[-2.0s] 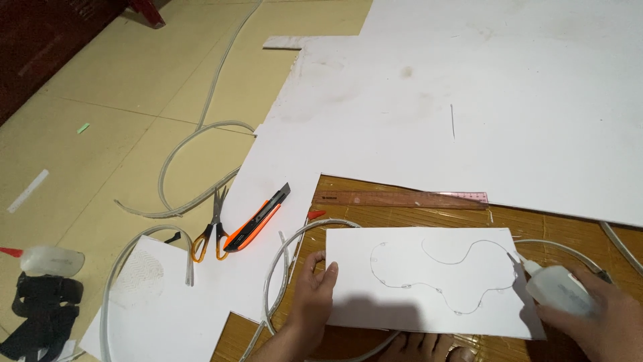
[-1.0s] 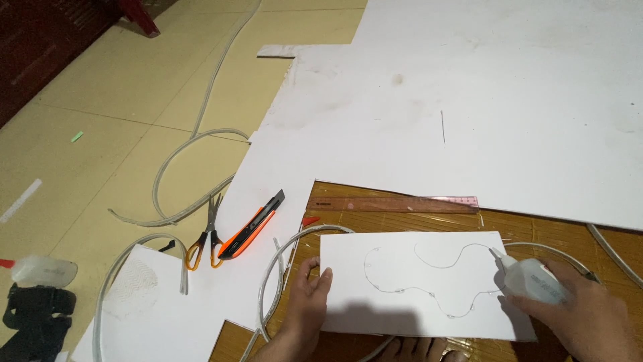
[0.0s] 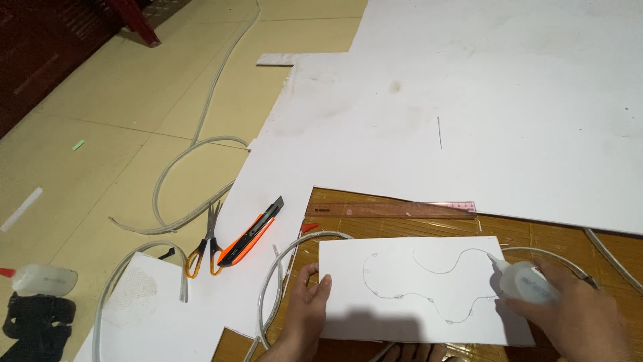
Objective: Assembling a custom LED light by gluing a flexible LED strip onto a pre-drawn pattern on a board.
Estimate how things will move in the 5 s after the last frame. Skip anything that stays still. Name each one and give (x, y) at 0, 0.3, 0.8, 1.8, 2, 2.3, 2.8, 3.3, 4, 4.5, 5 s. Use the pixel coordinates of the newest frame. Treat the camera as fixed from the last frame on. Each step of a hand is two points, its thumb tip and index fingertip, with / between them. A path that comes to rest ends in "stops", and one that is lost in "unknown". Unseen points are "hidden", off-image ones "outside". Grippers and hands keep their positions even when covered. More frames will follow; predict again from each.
translucent glue bottle: (525, 283) (526, 282) (546, 283) (531, 291) (518, 291) (509, 289) (506, 287) (521, 299) (494, 302) stops
right hand: (506, 306)/(542, 268) (509, 305)/(543, 270) (517, 305)/(561, 269) (505, 316)/(541, 273) (497, 319)/(529, 274) (491, 312)/(521, 269) (486, 311)/(516, 269) (503, 328)/(531, 284) (475, 331)/(501, 285) stops

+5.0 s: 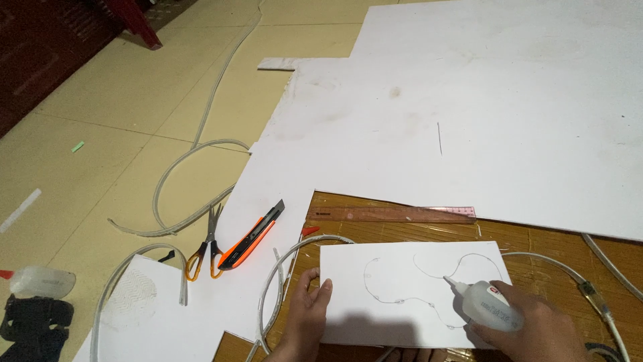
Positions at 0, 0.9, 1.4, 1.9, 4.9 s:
translucent glue bottle: (488, 306) (469, 294) (462, 294) (458, 290) hidden
left hand: (326, 286)/(324, 272) (325, 285)/(325, 272) (327, 285)/(327, 272) (326, 286)/(326, 271) (326, 292)/(327, 297)
right hand: (476, 336)/(497, 289) (446, 322)/(475, 278) (442, 318)/(468, 272) (441, 314)/(466, 267) (581, 351)/(579, 346)

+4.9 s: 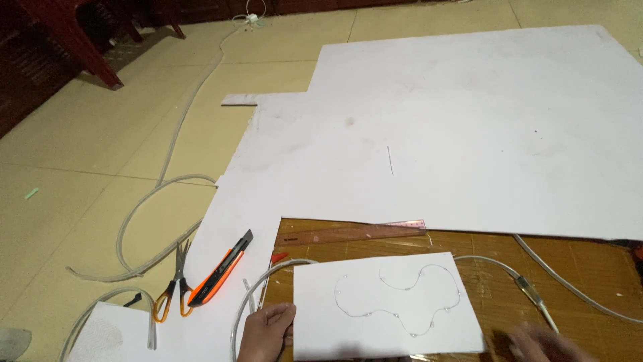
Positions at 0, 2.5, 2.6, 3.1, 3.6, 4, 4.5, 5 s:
small white board with drawn pattern: (384, 307) (414, 358) (418, 357) (428, 330) (437, 336) outside outside outside
left hand: (292, 310)/(293, 315) (311, 352)/(312, 357) (314, 343)/(315, 347) (329, 309)/(328, 310) (332, 318)/(332, 319) (337, 348)/(333, 355) (327, 361)/outside (324, 351)/(315, 359)
right hand: (518, 335)/(516, 331) (518, 345)/outside (521, 336)/outside (529, 319)/(551, 352) (536, 318)/(557, 354) (540, 361)/outside outside outside

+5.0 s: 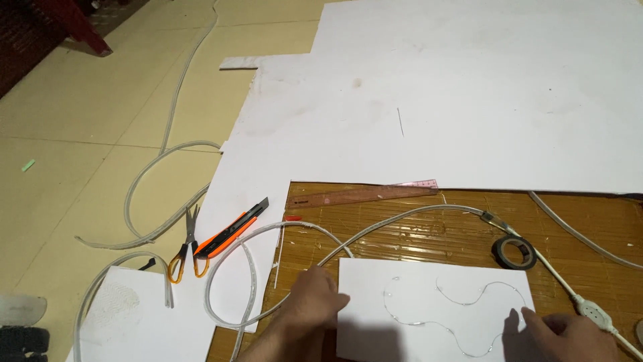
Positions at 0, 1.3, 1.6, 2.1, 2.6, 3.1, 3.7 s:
small white board with drawn pattern: (437, 313) (440, 292) stops
LED strip with white power cord: (325, 260) (309, 232) (297, 150) outside (386, 137) (344, 210) (342, 250)
left hand: (338, 302)/(329, 309) (297, 245)/(293, 254) (286, 160)/(284, 158) (323, 295)/(316, 281) (313, 213)/(313, 207) (336, 217)/(337, 207) (321, 243)/(329, 221)
right hand: (529, 315)/(544, 336) (574, 249)/(582, 253) (612, 237)/(610, 241) (617, 246)/(625, 242) (603, 248)/(598, 250) (586, 259)/(587, 262) (563, 271)/(585, 256)

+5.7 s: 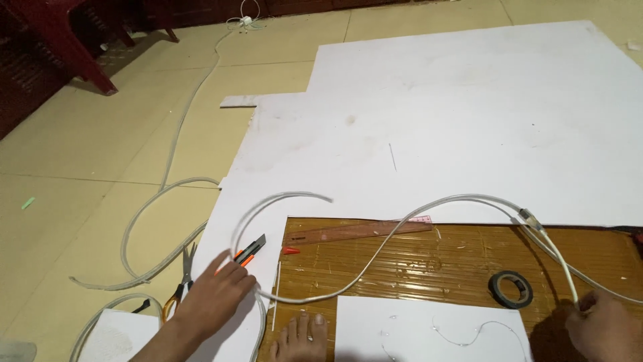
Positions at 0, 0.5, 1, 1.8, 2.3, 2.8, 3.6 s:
LED strip with white power cord: (289, 300) (235, 205) (228, 201) (341, 230) (340, 295) (281, 269) (331, 289)
left hand: (240, 288)/(249, 282) (208, 242)/(199, 246) (200, 222)/(194, 222) (349, 253)/(343, 248) (291, 353)/(293, 328) (243, 352)/outside (348, 338)/outside
right hand: (319, 321)/(300, 313) (316, 323)/(301, 314) (319, 323)/(299, 314) (567, 309)/(571, 308) (566, 305)/(593, 295) (531, 294)/(550, 284) outside

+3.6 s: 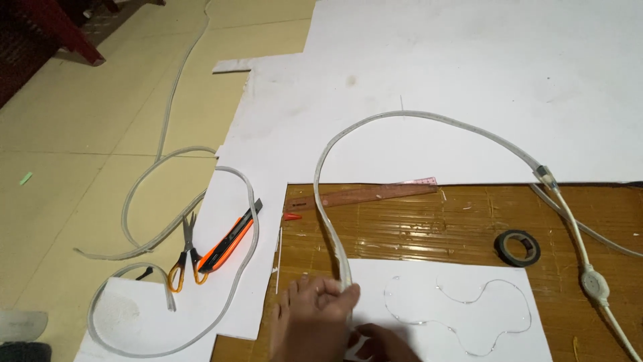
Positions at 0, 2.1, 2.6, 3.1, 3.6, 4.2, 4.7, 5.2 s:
LED strip with white power cord: (338, 247) (351, 239) (351, 285) (351, 305) (349, 301) (353, 297) (346, 292) (354, 291)
left hand: (354, 290)/(343, 314) (347, 254)/(350, 244) (331, 299)/(337, 295) (331, 319)/(344, 306) (341, 324)/(362, 280) (364, 297)/(356, 263) (349, 296)/(355, 278) (350, 309)/(357, 274)

